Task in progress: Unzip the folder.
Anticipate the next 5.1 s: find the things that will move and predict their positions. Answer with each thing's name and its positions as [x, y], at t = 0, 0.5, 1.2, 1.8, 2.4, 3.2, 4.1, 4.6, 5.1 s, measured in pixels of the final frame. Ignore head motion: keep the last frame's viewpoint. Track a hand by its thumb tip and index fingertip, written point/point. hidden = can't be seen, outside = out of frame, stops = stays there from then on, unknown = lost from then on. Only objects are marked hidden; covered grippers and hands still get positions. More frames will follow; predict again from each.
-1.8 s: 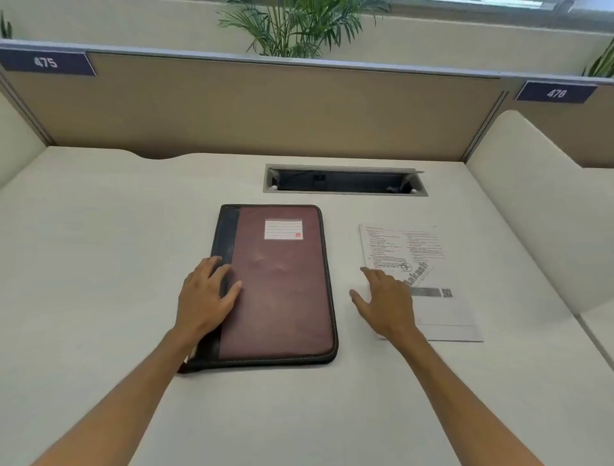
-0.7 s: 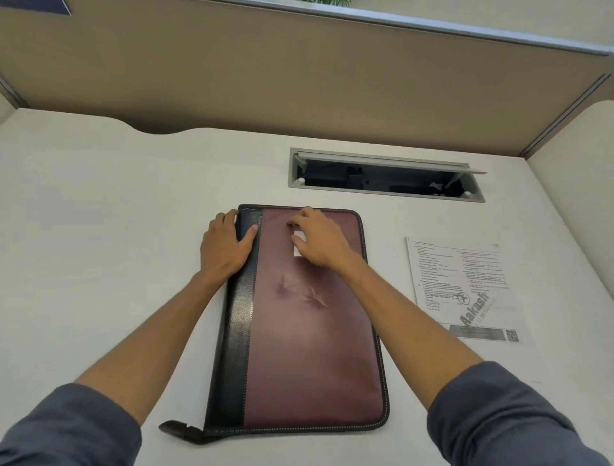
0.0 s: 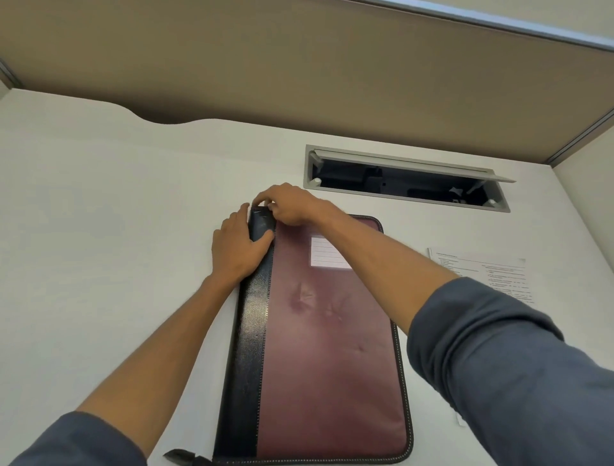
maroon and black zip folder: [315, 327] [316, 325] [317, 324] [317, 325] [316, 328] [315, 332] [313, 335] stops
left hand: [270, 229]/[251, 208] [272, 215]/[239, 200] [256, 214]/[256, 206] [256, 213]/[256, 207] [259, 212]/[263, 209] [266, 212]/[268, 216] [354, 218]/[345, 224] stops
right hand: [277, 204]/[256, 204] [272, 201]/[252, 213] [274, 199]/[270, 206] [288, 196]/[285, 205] [302, 201]/[294, 207] [346, 208]/[343, 216] [384, 229]/[380, 232] [399, 280]/[395, 284] [416, 375]/[411, 373]

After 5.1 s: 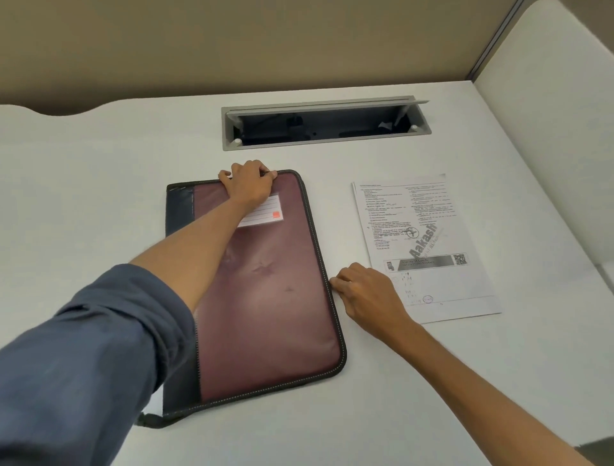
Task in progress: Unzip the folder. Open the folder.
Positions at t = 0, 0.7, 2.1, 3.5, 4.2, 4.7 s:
maroon and black zip folder: [249, 286] [247, 279] [249, 274] [248, 274] [206, 323] [156, 313]
left hand: [271, 171]/[267, 178] [301, 229]/[318, 209] [331, 309]/[338, 310] [236, 315]/[209, 273] [152, 241]/[148, 168] outside
right hand: [345, 295]/[339, 293] [356, 344]/[353, 349] [208, 426]/[215, 436] [315, 335]/[336, 311] [88, 391]/[127, 298] [165, 372]/[189, 311]

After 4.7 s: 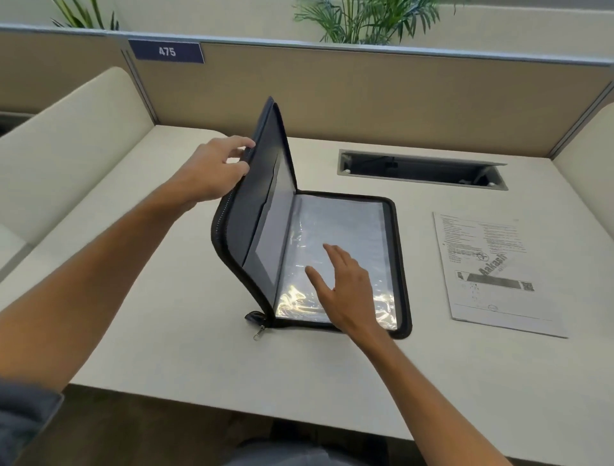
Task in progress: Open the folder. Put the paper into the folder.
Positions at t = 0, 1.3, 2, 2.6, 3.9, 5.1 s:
maroon and black zip folder: [297, 245] [293, 257] stops
printed paper sheets: [492, 269] [492, 269] [492, 269] [492, 269] [498, 269] [446, 207]
left hand: [240, 162]/[254, 142] [203, 251]/[194, 233] [352, 259]/[348, 245] [465, 286]/[451, 263] [472, 299]/[458, 273] [408, 205]/[410, 204]
right hand: [309, 267]/[324, 243] [351, 309]/[362, 280] [483, 297]/[496, 285] [537, 302]/[559, 302] [545, 289]/[560, 294] [497, 235]/[491, 228]

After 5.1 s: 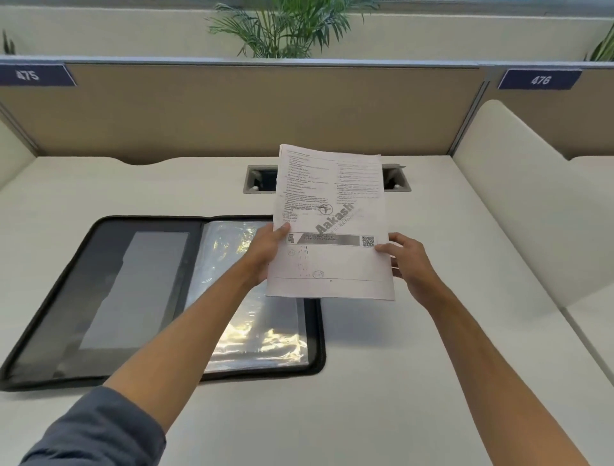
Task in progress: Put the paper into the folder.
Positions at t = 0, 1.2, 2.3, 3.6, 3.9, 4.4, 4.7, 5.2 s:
printed paper sheets: [332, 221] [328, 209] [315, 160] [251, 159] [255, 165] [253, 170] [249, 173] [254, 199]
left hand: [288, 225]/[296, 223] [242, 235]/[240, 227] [247, 217]/[247, 220] [252, 211]/[255, 217] [252, 213]/[254, 216] [214, 219]/[222, 223] [215, 217]/[222, 222] [215, 197]/[208, 192]
right hand: [377, 246]/[372, 239] [351, 214]/[348, 205] [328, 170]/[330, 163] [271, 167]/[272, 164] [277, 173]/[276, 169] [275, 175]/[275, 171] [272, 177]/[271, 174] [272, 195]/[272, 189]

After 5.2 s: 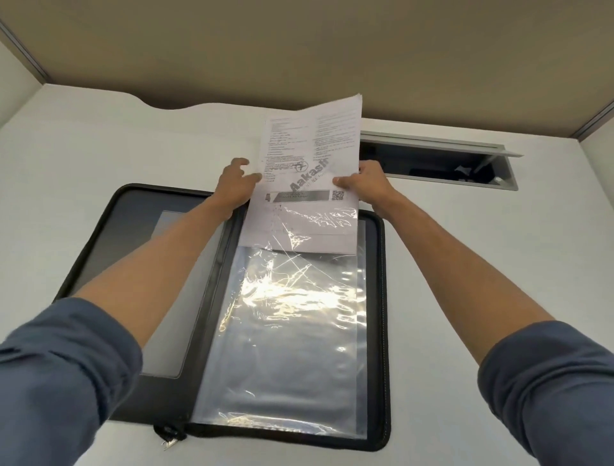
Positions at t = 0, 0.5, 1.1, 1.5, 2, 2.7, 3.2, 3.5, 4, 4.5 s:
printed paper sheets: [307, 179] [304, 209] [301, 227] [299, 245] [294, 262] [291, 279] [286, 296] [282, 305] [278, 325] [336, 311]
left hand: [258, 173]/[249, 162] [262, 181]/[261, 157] [265, 168]/[268, 148] [259, 176]/[275, 166] [262, 182]/[269, 179] [253, 196]/[272, 189] [266, 214]/[273, 204] [277, 229]/[275, 214] [279, 241]/[272, 222] [265, 254]/[252, 222]
right hand: [334, 181]/[334, 171] [333, 202]/[333, 191] [343, 201]/[349, 174] [350, 187]/[359, 161] [355, 189]/[346, 184] [354, 202]/[340, 195] [344, 213]/[336, 212] [331, 236]/[334, 223] [332, 239]/[333, 233] [326, 257]/[345, 224]

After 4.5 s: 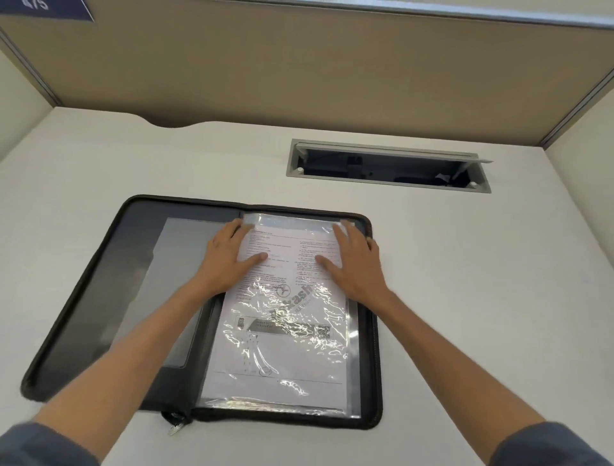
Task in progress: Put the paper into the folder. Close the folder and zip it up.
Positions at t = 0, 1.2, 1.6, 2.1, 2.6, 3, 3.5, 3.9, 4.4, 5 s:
maroon and black zip folder: [213, 307] [213, 307] [264, 283] [265, 281] [262, 287] [276, 317] [345, 297] [351, 298] stops
left hand: [263, 253]/[251, 225] [255, 283]/[239, 258] [141, 287]/[98, 295] [137, 279]/[106, 290] [98, 255]/[92, 256] [145, 247]/[178, 248] [301, 377]/[308, 378] [257, 368]/[259, 365] [241, 413]/[247, 399] [239, 412]/[242, 414]
right hand: [319, 254]/[335, 224] [358, 293]/[378, 260] [335, 331]/[337, 307] [303, 346]/[304, 319] [295, 358]/[297, 324] [271, 373]/[278, 315] [408, 383]/[402, 349] [425, 401]/[429, 375] [414, 396]/[425, 369] [277, 434]/[286, 414]

